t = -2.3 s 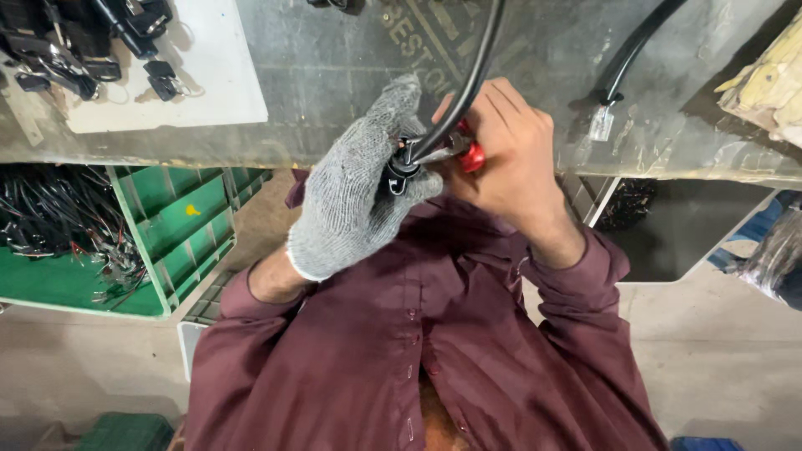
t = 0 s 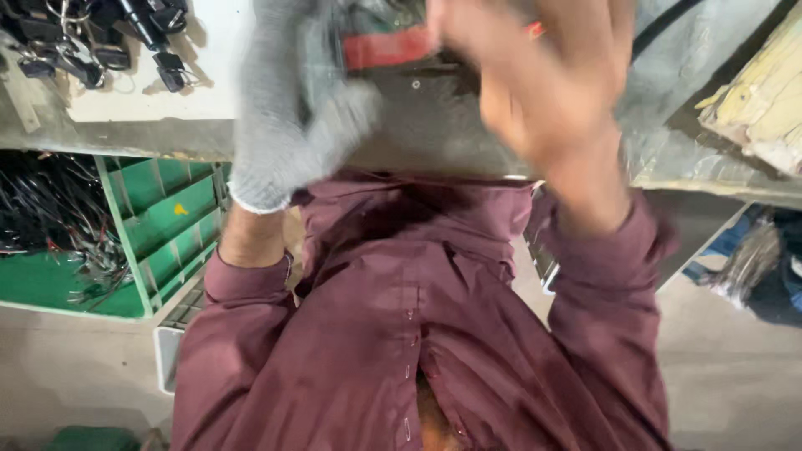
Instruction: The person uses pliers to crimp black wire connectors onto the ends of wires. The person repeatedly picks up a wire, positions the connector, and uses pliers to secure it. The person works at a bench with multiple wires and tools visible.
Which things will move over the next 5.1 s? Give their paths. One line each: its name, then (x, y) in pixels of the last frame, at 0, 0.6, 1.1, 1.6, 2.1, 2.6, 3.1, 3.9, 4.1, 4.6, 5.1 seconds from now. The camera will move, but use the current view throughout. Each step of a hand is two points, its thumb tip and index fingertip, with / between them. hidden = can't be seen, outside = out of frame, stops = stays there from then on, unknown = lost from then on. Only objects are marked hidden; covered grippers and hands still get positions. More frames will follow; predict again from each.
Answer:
red and yellow long-nose pliers: hidden (497, 60) (497, 60) (497, 60) (497, 60) (497, 60) (497, 60) (497, 60) (497, 60) (502, 59) (483, 130)
key switch with black sleeved cable: hidden (305, 266) (378, 112) (543, 255) (397, 102) (312, 125) (401, 75) (348, 164) (388, 82) (410, 82) (536, 120)
left hand: (380, 96)/(349, 0) (431, 126)/(450, 92) (362, 147)/(379, 93) (504, 278)/(510, 255) (405, 134)/(406, 111) (433, 149)/(402, 86) (437, 142)/(424, 84) (430, 223)/(444, 192) (434, 164)/(444, 155) (402, 160)/(410, 119) (426, 181)/(449, 116)
right hand: (470, 39)/(453, 33) (358, 280)/(339, 263) (407, 173)/(451, 166) (799, 290)/(684, 284) (424, 163)/(426, 142) (451, 146)/(448, 105) (449, 140)/(454, 103) (450, 226)/(412, 182) (432, 185)/(432, 130) (462, 105)/(529, 33) (438, 156)/(473, 131)

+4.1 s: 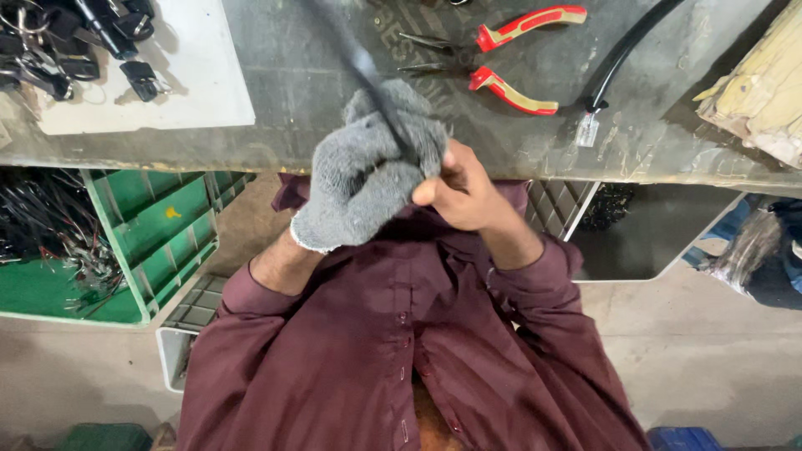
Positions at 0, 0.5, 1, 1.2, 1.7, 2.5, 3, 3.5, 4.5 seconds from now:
red and yellow long-nose pliers: (484, 59) (485, 59) (467, 133) (464, 150) (450, 154) (449, 157) (455, 86) (462, 78) (462, 78)
key switch with black sleeved cable: (370, 85) (387, 92) (515, 129) (511, 125) (460, 102) (481, 142) (94, 86) hidden hidden
left hand: (417, 171)/(427, 162) (384, 170)/(388, 130) (404, 195)/(428, 125) (419, 190)/(412, 111) (418, 185)/(399, 108) (424, 214)/(432, 122) (206, 120)/(125, 76) (315, 70)/outside (346, 123)/(353, 89)
right hand: (422, 186)/(420, 130) (446, 106)/(512, 31) (422, 161)/(458, 134) (414, 142)/(465, 133) (429, 148)/(444, 129) (422, 149)/(446, 134) (428, 112)/(474, 50) (475, 26)/(457, 5) (377, 167)/(391, 156)

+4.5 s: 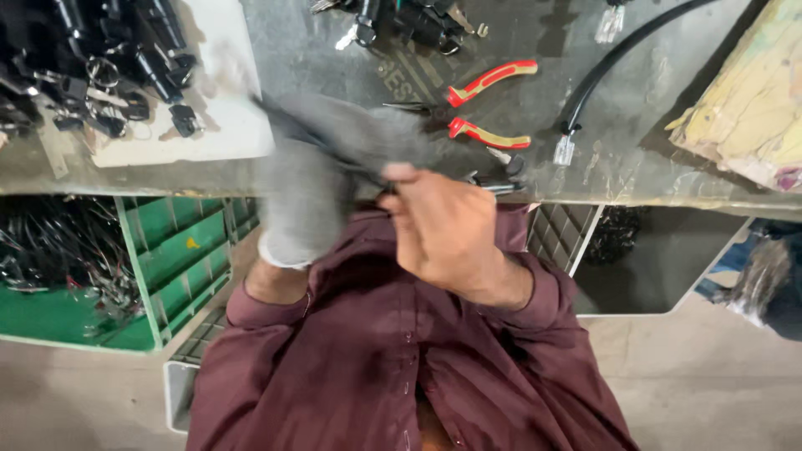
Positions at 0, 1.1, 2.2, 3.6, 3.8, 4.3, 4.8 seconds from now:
red and yellow long-nose pliers: (459, 114) (459, 114) (459, 114) (472, 123) (501, 157) (459, 167) (454, 174)
key switch with black sleeved cable: (366, 173) (388, 144) (374, 128) (426, 119) (462, 128) (483, 137) (442, 134)
left hand: (357, 151)/(364, 123) (384, 153)/(388, 119) (429, 192)/(442, 135) (406, 194)/(421, 180) (407, 203)/(434, 161) (402, 201)/(393, 139) (429, 207)/(397, 141)
right hand: (384, 192)/(397, 182) (422, 171)/(420, 153) (431, 190)/(429, 190) (458, 161)/(477, 111) (450, 163)/(462, 133) (426, 151)/(471, 153) (442, 178)/(457, 152)

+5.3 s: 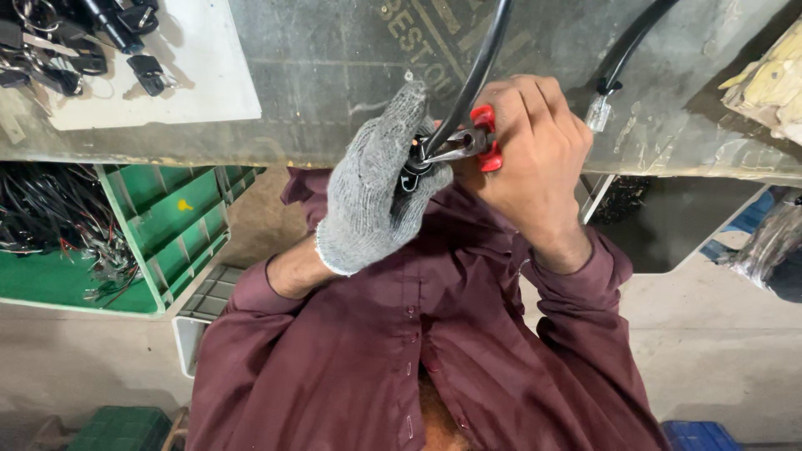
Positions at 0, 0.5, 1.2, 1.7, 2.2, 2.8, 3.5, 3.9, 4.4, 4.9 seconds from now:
red and yellow long-nose pliers: (482, 139) (480, 147) (462, 141) (480, 150) (478, 81) stops
key switch with black sleeved cable: (474, 88) (487, 86) (472, 88) (512, 122) hidden hidden hidden hidden hidden hidden
key switch with black sleeved cable: (639, 28) (639, 28) (639, 28) (639, 28) (626, 60) outside (434, 174) (344, 179) (555, 300) (416, 44)
left hand: (444, 173)/(415, 99) (420, 162)/(417, 109) (427, 162)/(408, 75) (394, 209)/(408, 137) (213, 66)/(129, 3) (477, 147)/(497, 87) (397, 120)/(413, 102) (365, 156)/(374, 115) (517, 293)/(525, 278) (381, 123)/(410, 104)
right hand: (465, 135)/(492, 118) (466, 147)/(486, 124) (445, 134)/(460, 109) (415, 126)/(453, 106) (650, 4)/outside (774, 127)/(794, 119) (511, 165)/(510, 127) (385, 203)/(404, 199) (690, 371)/(755, 263) (453, 91)/(471, 51)

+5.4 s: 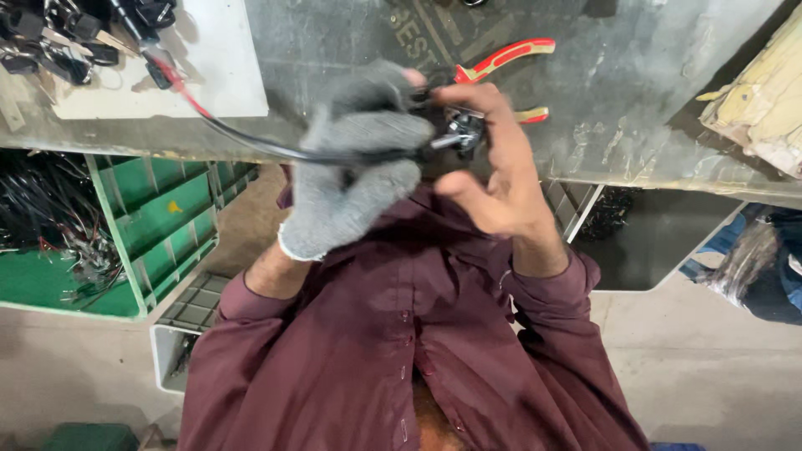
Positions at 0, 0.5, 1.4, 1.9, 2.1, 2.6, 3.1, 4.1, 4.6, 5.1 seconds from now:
red and yellow long-nose pliers: (482, 78) (482, 78) (482, 78) (468, 93) (559, 124) (473, 140) (462, 146) (444, 145) (480, 41) (487, 37)
key switch with black sleeved cable: (313, 157) (375, 85) (367, 90) (382, 78) (509, 110) (488, 92) (470, 91) (491, 122) hidden hidden
left hand: (405, 182)/(401, 143) (432, 161)/(403, 92) (424, 174)/(433, 163) (376, 148)/(400, 116) (424, 182)/(448, 145) (416, 190)/(408, 90) (410, 166)/(400, 101) (422, 190)/(417, 99) unknown
right hand: (447, 151)/(454, 94) (449, 160)/(449, 118) (433, 185)/(424, 150) (439, 135)/(486, 68) (468, 140)/(482, 115) (430, 121)/(469, 107) (442, 144)/(471, 131) (414, 146)/(437, 121) (474, 29)/outside unknown

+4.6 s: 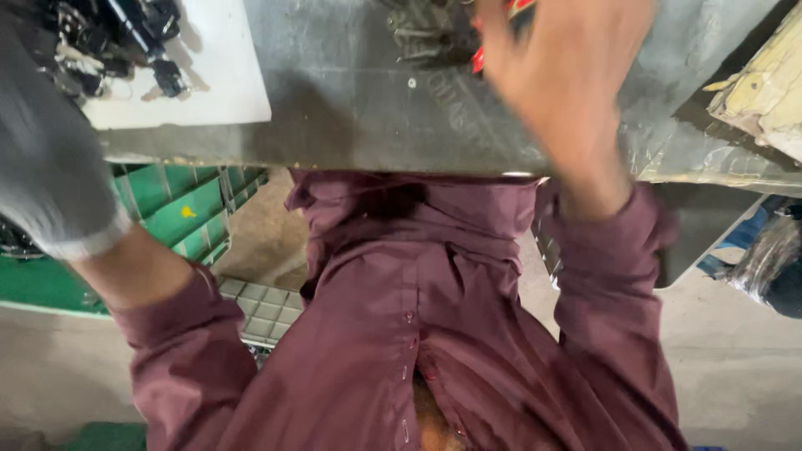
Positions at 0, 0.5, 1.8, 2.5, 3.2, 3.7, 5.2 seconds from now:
key switch with black sleeved cable: hidden hidden (587, 98) (565, 263) (355, 83) (292, 109) (339, 55)

